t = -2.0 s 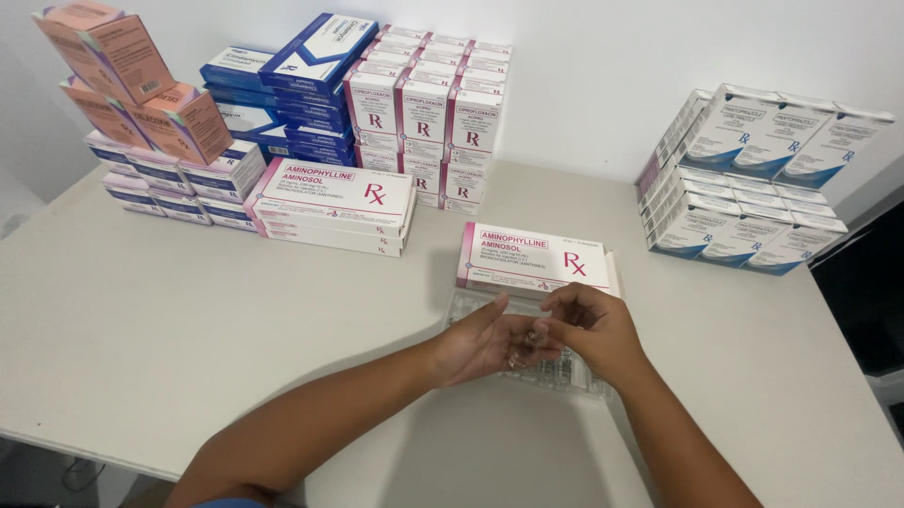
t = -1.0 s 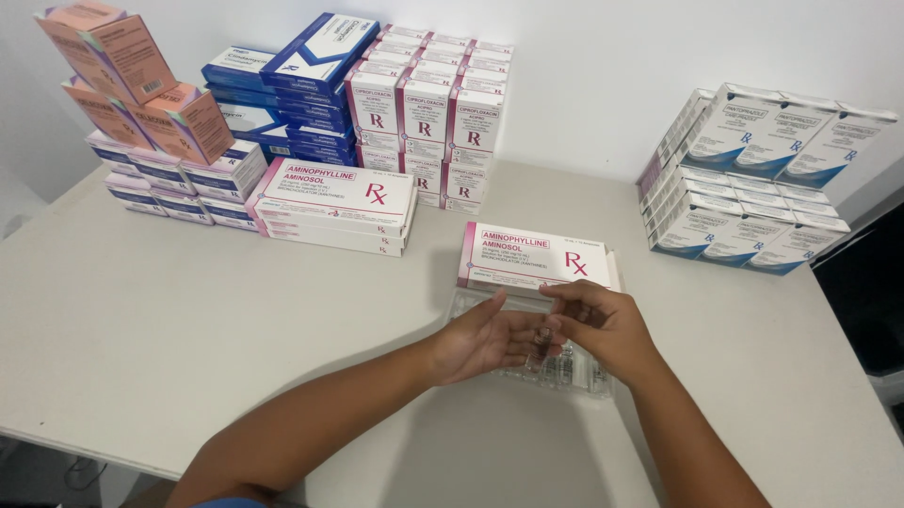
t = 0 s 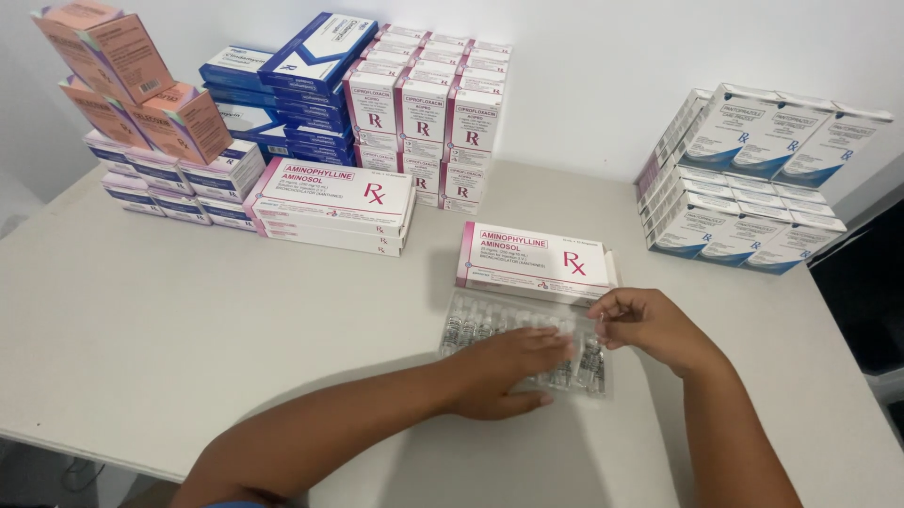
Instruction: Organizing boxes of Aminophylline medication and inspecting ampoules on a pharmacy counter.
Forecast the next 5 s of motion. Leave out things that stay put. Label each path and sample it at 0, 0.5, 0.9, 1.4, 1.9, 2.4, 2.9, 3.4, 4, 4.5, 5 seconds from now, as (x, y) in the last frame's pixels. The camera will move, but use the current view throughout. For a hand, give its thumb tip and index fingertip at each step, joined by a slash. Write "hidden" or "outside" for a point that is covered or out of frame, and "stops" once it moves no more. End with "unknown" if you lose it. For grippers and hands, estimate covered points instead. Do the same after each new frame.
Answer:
clear glass ampoule: (599, 370) (599, 370) (599, 370) (599, 370) (589, 355) (595, 353) (575, 325) (576, 316) (531, 347) (532, 343) (541, 342)
left hand: (546, 402)/(573, 351) (547, 424)/(573, 382) (550, 427)/(574, 377) (547, 423)/(565, 371) (548, 418)/(567, 366) (547, 420)/(568, 369) (544, 306)/(573, 311) (526, 269)/(580, 293) (503, 263)/(575, 327) (503, 265)/(576, 320) (509, 277)/(584, 326)
right hand: (604, 328)/(591, 316) (590, 337)/(582, 322) (588, 339)/(591, 331) (608, 337)/(580, 337) (600, 330)/(587, 326) (597, 330)/(585, 307) (582, 300)/(581, 287) (593, 282)/(592, 264) (541, 315)/(539, 297) (548, 310)/(554, 303) (556, 308)/(562, 303)

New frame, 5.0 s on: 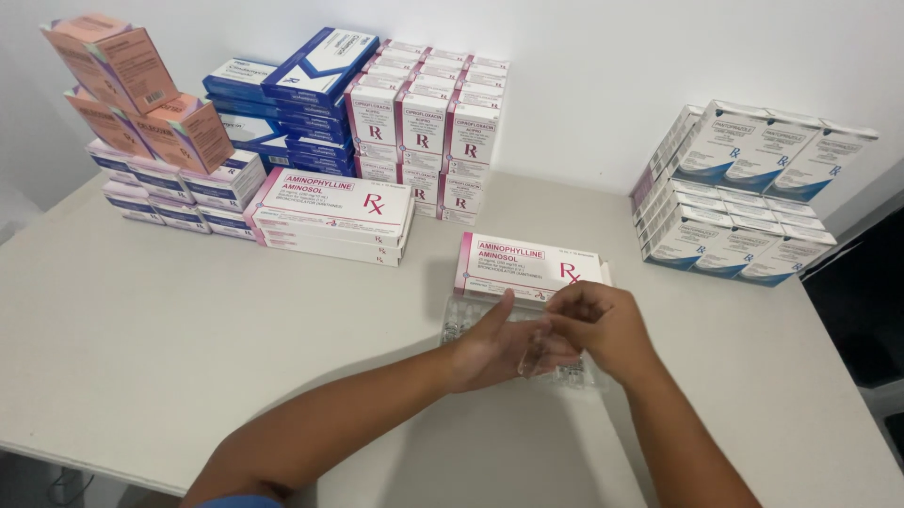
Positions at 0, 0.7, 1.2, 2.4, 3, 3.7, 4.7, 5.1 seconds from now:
pink and white Aminophylline box: (533, 272) (533, 272) (533, 272) (490, 275) (450, 356) (421, 353) (411, 348) (410, 349)
clear plastic tray of ampoules: (518, 343) (518, 343) (518, 343) (581, 338) (619, 355) (616, 368) (590, 350) (576, 348)
clear glass ampoule: (534, 351) (593, 358) (592, 362) hidden hidden hidden hidden hidden
left hand: (502, 286)/(577, 336) (535, 393)/(568, 380) (534, 400)/(567, 378) (496, 304)/(480, 290) (499, 401)/(499, 393) (502, 416)/(508, 353) (510, 414)/(501, 318) (511, 419)/(500, 311)
right hand: (549, 317)/(554, 312) (592, 326)/(597, 322) (598, 340)/(600, 320) (649, 293)/(631, 308) (683, 307)/(667, 317) (672, 306)/(658, 320) (654, 303)/(639, 322) (639, 306)/(624, 324)

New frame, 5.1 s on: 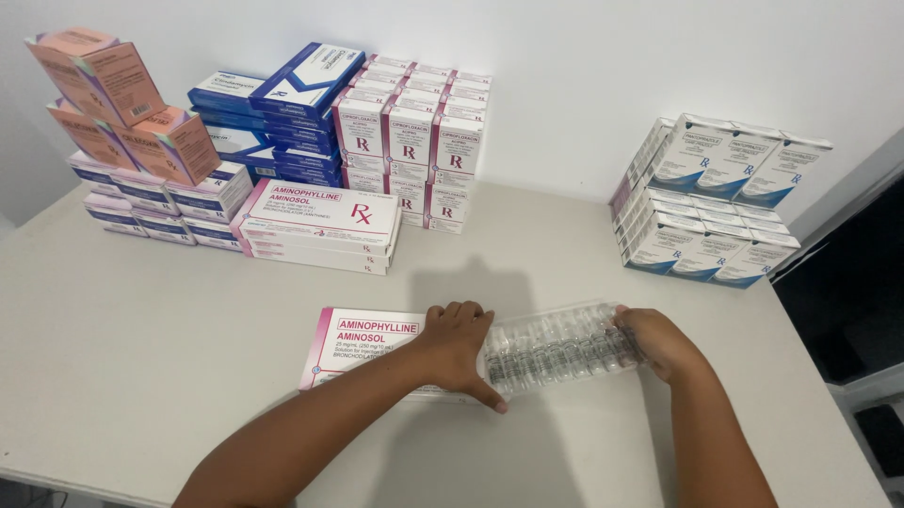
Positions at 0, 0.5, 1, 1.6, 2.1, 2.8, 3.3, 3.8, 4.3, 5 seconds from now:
clear plastic tray of ampoules: (559, 349) (539, 343) (503, 349) hidden hidden hidden hidden hidden hidden hidden
left hand: (498, 419)/(486, 315) (494, 404)/(478, 304) (494, 404)/(477, 302) (493, 406)/(490, 310) (487, 426)/(497, 333) (493, 416)/(504, 319) (496, 424)/(500, 322) (460, 433)/(482, 318) (473, 423)/(486, 323) (471, 426)/(488, 320)
right hand: (619, 308)/(606, 326) (600, 313)/(588, 326) (536, 324)/(565, 319) (495, 373)/(496, 313) (492, 388)/(502, 304) (496, 361)/(502, 354) (499, 365)/(498, 341) (503, 367)/(501, 327) stops

